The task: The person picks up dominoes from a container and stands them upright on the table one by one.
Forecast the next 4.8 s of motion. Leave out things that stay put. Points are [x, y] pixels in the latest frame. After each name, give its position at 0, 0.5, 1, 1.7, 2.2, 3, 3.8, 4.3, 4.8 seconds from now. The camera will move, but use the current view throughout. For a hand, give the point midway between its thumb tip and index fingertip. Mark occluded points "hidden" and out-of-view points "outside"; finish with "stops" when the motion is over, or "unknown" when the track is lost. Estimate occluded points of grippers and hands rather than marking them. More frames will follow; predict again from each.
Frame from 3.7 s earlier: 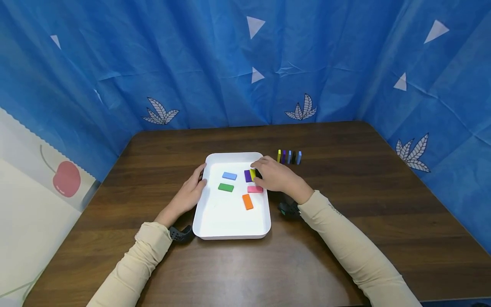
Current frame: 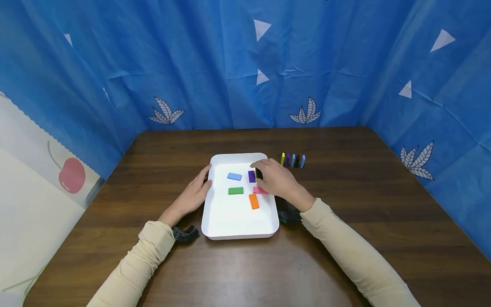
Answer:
black domino: [259, 173] [257, 170] [258, 168] [267, 161] [277, 154] [300, 137] [312, 133] [315, 140] [314, 149]
right hand: [253, 175] [252, 171] [254, 169] [265, 160] [275, 153] [297, 135] [309, 135] [311, 143] [311, 153]

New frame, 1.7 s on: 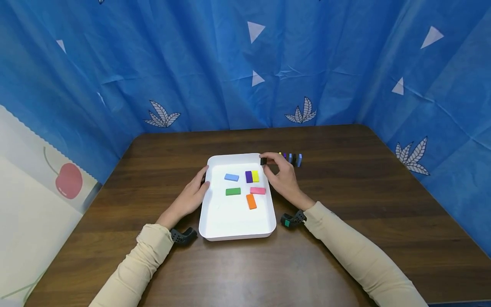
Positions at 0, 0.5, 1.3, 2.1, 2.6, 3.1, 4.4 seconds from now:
black domino: [264, 161] [275, 153] [296, 136] [308, 132] [311, 138] [310, 148] [305, 160]
right hand: [262, 160] [272, 153] [293, 134] [305, 134] [308, 142] [308, 152] [305, 164]

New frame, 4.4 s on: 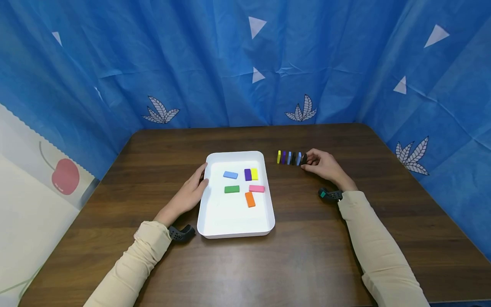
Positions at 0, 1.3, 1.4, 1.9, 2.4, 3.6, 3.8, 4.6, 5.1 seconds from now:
right hand: [305, 163] [304, 163] [304, 163] [304, 162] [303, 156] [279, 150] [273, 153] [250, 175] [237, 187]

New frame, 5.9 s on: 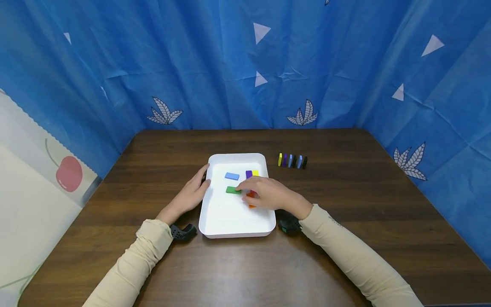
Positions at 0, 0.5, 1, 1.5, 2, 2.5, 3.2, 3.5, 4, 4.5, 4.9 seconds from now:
green domino: [234, 190] [239, 196] [240, 199] [241, 198] [243, 196] [243, 191] [244, 188] [244, 188] [247, 182] [251, 175] [257, 169]
right hand: [239, 198] [242, 202] [242, 204] [241, 201] [241, 199] [240, 196] [243, 192] [244, 192] [245, 187] [250, 178] [256, 172]

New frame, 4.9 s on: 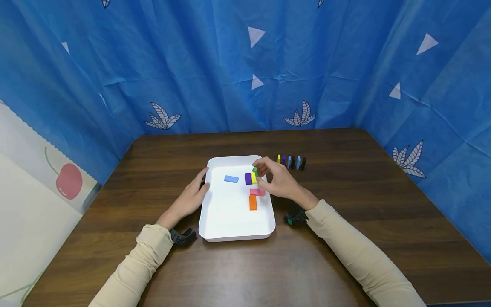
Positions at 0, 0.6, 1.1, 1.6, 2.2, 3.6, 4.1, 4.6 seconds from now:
green domino: [255, 171] [264, 168] [268, 166] [271, 167] [275, 167] stops
right hand: [254, 174] [263, 169] [268, 167] [271, 167] [275, 167] [277, 171] [277, 170] [274, 167]

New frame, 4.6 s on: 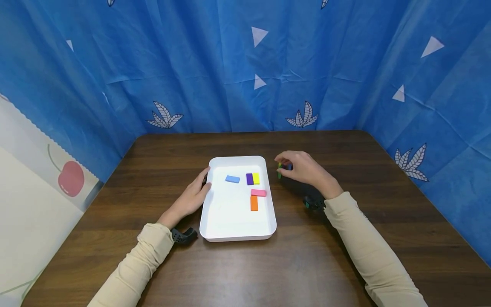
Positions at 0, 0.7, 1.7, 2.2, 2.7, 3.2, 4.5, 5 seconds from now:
right hand: [277, 167] [267, 170] [256, 184] [251, 192] [250, 194] stops

